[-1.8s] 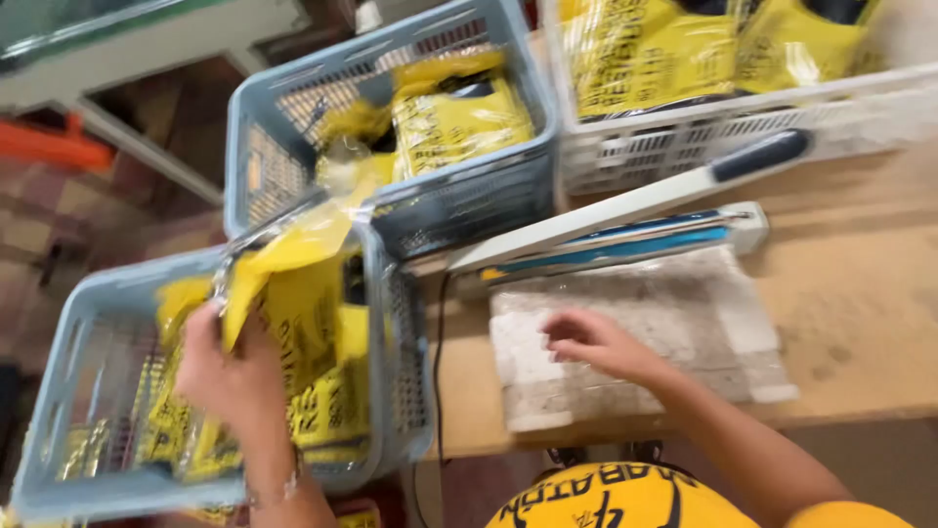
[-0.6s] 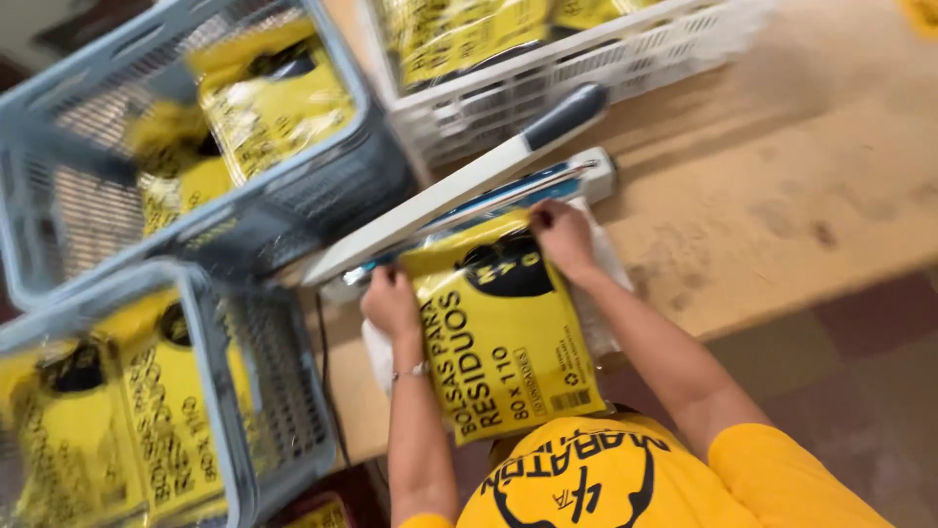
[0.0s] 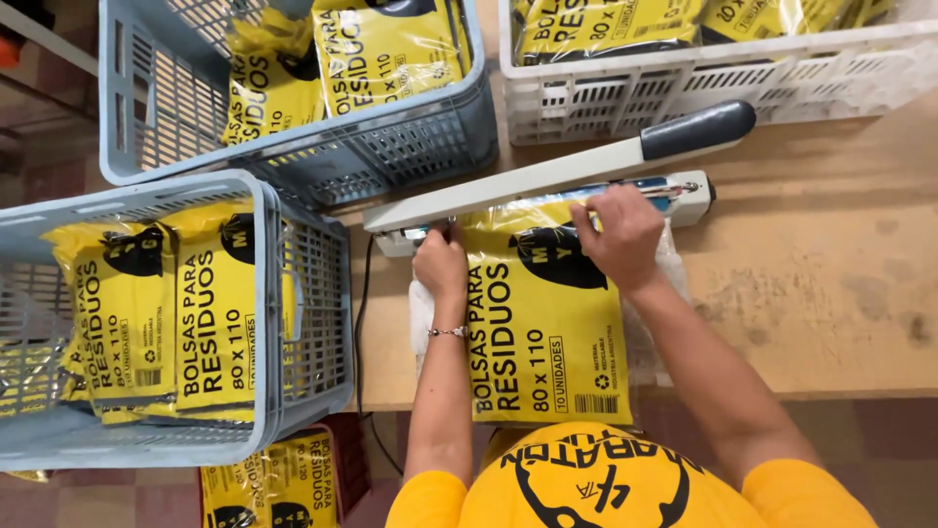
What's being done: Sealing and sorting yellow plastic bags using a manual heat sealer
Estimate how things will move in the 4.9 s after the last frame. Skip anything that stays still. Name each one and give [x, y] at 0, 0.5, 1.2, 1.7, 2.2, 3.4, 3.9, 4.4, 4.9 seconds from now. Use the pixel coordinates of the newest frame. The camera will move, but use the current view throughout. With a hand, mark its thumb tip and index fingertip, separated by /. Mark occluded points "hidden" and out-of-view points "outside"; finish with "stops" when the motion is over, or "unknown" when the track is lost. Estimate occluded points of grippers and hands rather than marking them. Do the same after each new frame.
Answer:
heat sealer lever with dark grip: [560, 170] [549, 188] [537, 197] [532, 188] [531, 190] [542, 179] stops
yellow pack of waste bags: [545, 312] [542, 317] [532, 305] [532, 305] [532, 305] [531, 301] [426, 179] [378, 36] [378, 36]
yellow pack of waste bags: [217, 308] [217, 308] [217, 308] [217, 308] [225, 301] hidden hidden [421, 421] [537, 329]
left hand: [453, 228]/[447, 234] [452, 240]/[442, 237] [434, 278]/[415, 275] [163, 291]/[152, 292] [188, 257]/[183, 280] unknown
right hand: [573, 203]/[592, 203] [546, 155]/[569, 157] [542, 168]/[566, 174] [546, 155]/[573, 176] [547, 158]/[571, 172] [553, 322]/[582, 309] [409, 217]/[427, 167] [583, 380]/[468, 317] [590, 236]/[588, 253]

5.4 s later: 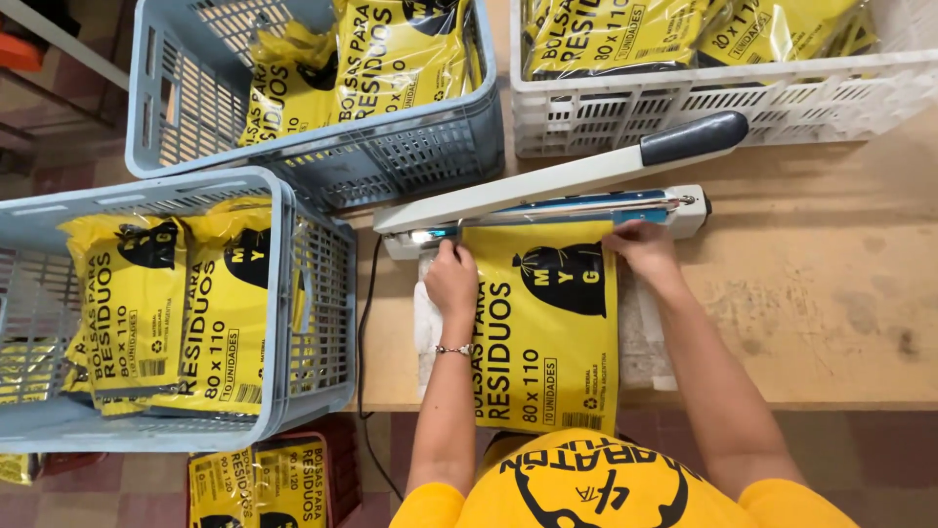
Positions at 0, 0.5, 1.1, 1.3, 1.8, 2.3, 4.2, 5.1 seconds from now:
heat sealer lever with dark grip: [561, 177] [561, 177] [536, 207] [539, 204] [542, 198] [545, 198] [562, 181] [562, 181]
yellow pack of waste bags: [542, 326] [547, 322] [546, 327] [546, 321] [546, 315] [546, 315] [849, 11] [779, 16]
yellow pack of waste bags: [135, 305] [135, 305] [135, 305] [135, 305] [135, 305] [130, 289] [248, 340] [544, 323]
left hand: [460, 249]/[460, 250] [457, 245]/[457, 250] [457, 243]/[455, 251] [459, 243]/[454, 251] [212, 260]/[212, 266] [189, 281]/[173, 292] [153, 414]/[105, 427] [461, 248]/[464, 251]
right hand: [595, 238]/[606, 234] [598, 210]/[619, 221] [547, 177]/[566, 182] [549, 175]/[567, 183] [554, 167]/[574, 192] [559, 166]/[576, 188] outside [610, 231]/[608, 234]

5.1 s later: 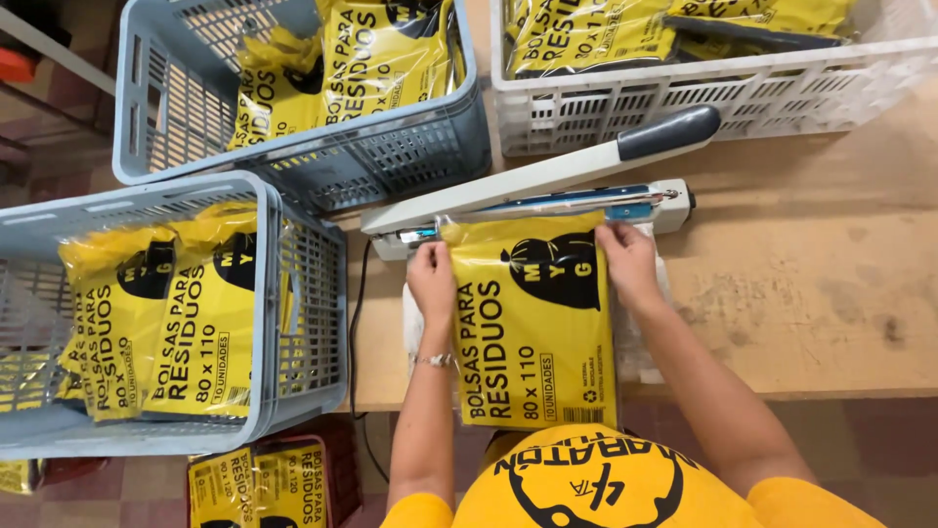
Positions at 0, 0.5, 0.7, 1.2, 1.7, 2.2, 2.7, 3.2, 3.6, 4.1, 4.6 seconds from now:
heat sealer lever with dark grip: [542, 175] [542, 175] [542, 175] [542, 175] [527, 203] [529, 205] [530, 198] [518, 200] [485, 193] [518, 189] [518, 189]
yellow pack of waste bags: [531, 320] [531, 317] [532, 316] [533, 316] [531, 320] [524, 316] [524, 316] [524, 316] [524, 316] [519, 333] [679, 125]
yellow pack of waste bags: [210, 315] [210, 315] [210, 315] [210, 315] [210, 315] [210, 315] [210, 315] [212, 307] [190, 317] outside [295, 381]
left hand: [446, 246]/[450, 249] [446, 237]/[443, 249] [445, 232]/[442, 247] [444, 234]/[441, 246] [445, 240]/[445, 248] [428, 279]/[412, 284] [206, 290]/[186, 307] [185, 293]/[176, 309] [190, 293]/[173, 286] [29, 292]/outside [231, 379]/[215, 370]
right hand: [593, 226]/[592, 229] [587, 216]/[597, 214] [587, 215]/[595, 215] [547, 185]/[556, 191] [533, 174]/[549, 183] [535, 175]/[551, 187] [535, 170]/[554, 183] [537, 166]/[550, 185] [588, 128]/[568, 162] [566, 341]/[575, 340] [832, 120]/[891, 108]

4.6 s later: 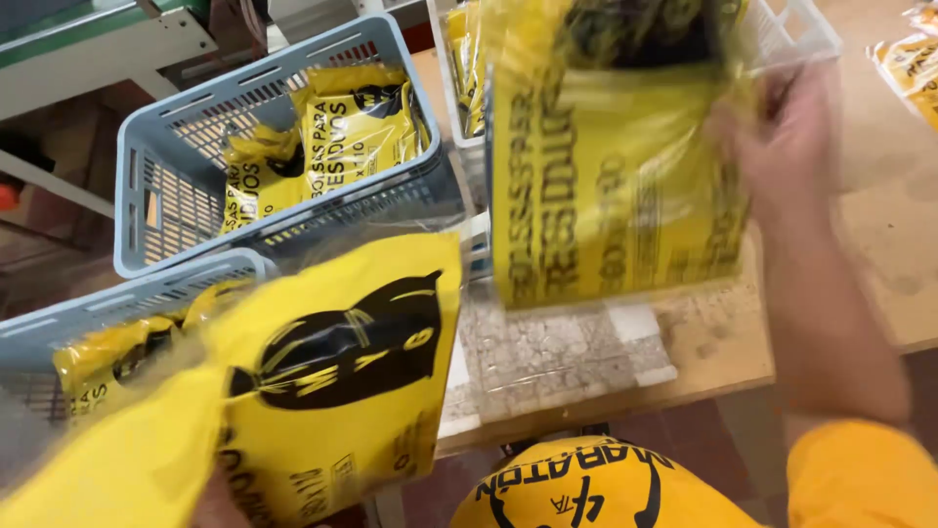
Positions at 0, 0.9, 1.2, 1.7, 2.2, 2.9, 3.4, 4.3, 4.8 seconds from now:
heat sealer lever with dark grip: [472, 229] [472, 229] [472, 229] [472, 229] [495, 219] [493, 231] [485, 221] [503, 208] [503, 208]
yellow pack of waste bags: [616, 147] [667, 58] stops
yellow pack of waste bags: [315, 389] [511, 341] [517, 344] [520, 339] [524, 345] [515, 341] [515, 341] [515, 341] [500, 356]
yellow pack of waste bags: [225, 380] [225, 380] [225, 380] [225, 380] [225, 380] [225, 380] [233, 388] [290, 403] [332, 414]
left hand: [246, 424]/[230, 417] [433, 286]/[434, 287] [426, 287]/[429, 289] [426, 287]/[424, 293] [426, 285]/[425, 291] [250, 337]/[240, 350] [215, 354]/[194, 367] unknown
right hand: [722, 113]/[760, 97] [556, 256]/[558, 270] [554, 240]/[559, 237] [534, 237]/[548, 236] [500, 204]/[517, 203] [506, 208]/[525, 214] [503, 198]/[519, 212] [528, 243]/[540, 238] [534, 353]/[541, 344]

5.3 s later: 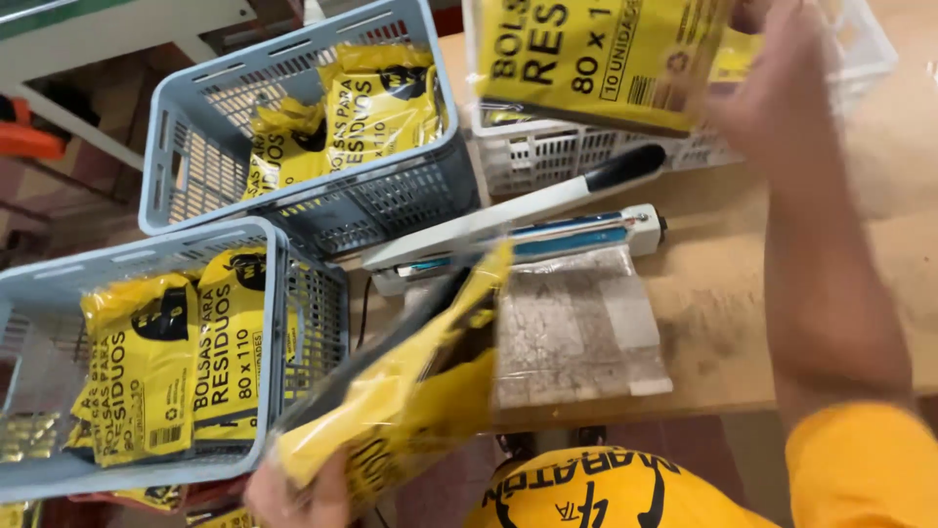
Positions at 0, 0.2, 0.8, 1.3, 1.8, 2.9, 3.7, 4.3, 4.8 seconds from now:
yellow pack of waste bags: [552, 161] [578, 72] stops
yellow pack of waste bags: [403, 381] [482, 354] [521, 348] [520, 341] [519, 334] [519, 339] [504, 330] stops
yellow pack of waste bags: [142, 367] [142, 367] [142, 367] [142, 367] [142, 367] [142, 367] [143, 346] [158, 356] [134, 370]
left hand: [327, 436]/[306, 419] [405, 373]/[399, 357] [439, 265]/[442, 280] [434, 281]/[433, 280] [433, 274]/[428, 273] [432, 269]/[426, 273] [192, 321]/[183, 321] [195, 327]/[198, 332] [239, 306]/[208, 308]

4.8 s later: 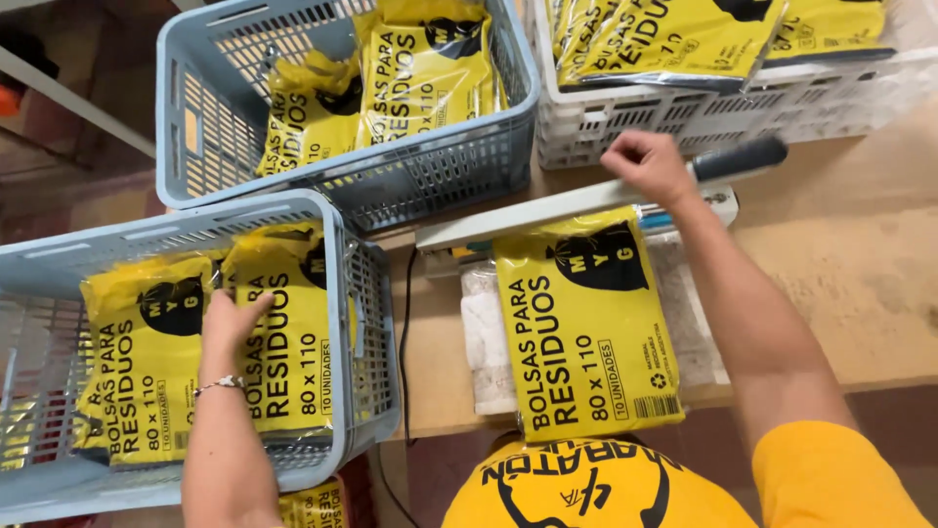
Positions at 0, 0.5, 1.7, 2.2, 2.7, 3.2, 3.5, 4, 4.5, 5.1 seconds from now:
heat sealer lever with dark grip: [601, 197] [619, 180] [619, 180] [619, 180] [619, 180] [619, 180] [623, 186] [591, 214] [594, 215] [604, 210]
yellow pack of waste bags: [586, 326] [575, 328] hidden [316, 114] stops
yellow pack of waste bags: [281, 330] [279, 335] [213, 262] [608, 329] [599, 330] [598, 328] [598, 328] [597, 333] [599, 320] [599, 320]
left hand: [278, 297]/[239, 299] [254, 296]/[236, 287] [208, 378]/[162, 379] [508, 291]/[513, 292] [510, 267]/[505, 272] [502, 255]/[497, 268] [503, 253]/[498, 266] [502, 251]/[503, 266] [417, 287]/[417, 307] [200, 352]/[194, 356]
right hand: [599, 168]/[604, 170] [600, 334]/[633, 330] [417, 208]/[404, 132] [685, 263]/[668, 259] [654, 230]/[666, 223] [643, 202]/[655, 205] [608, 157]/[631, 153] [607, 182]/[620, 188] stops

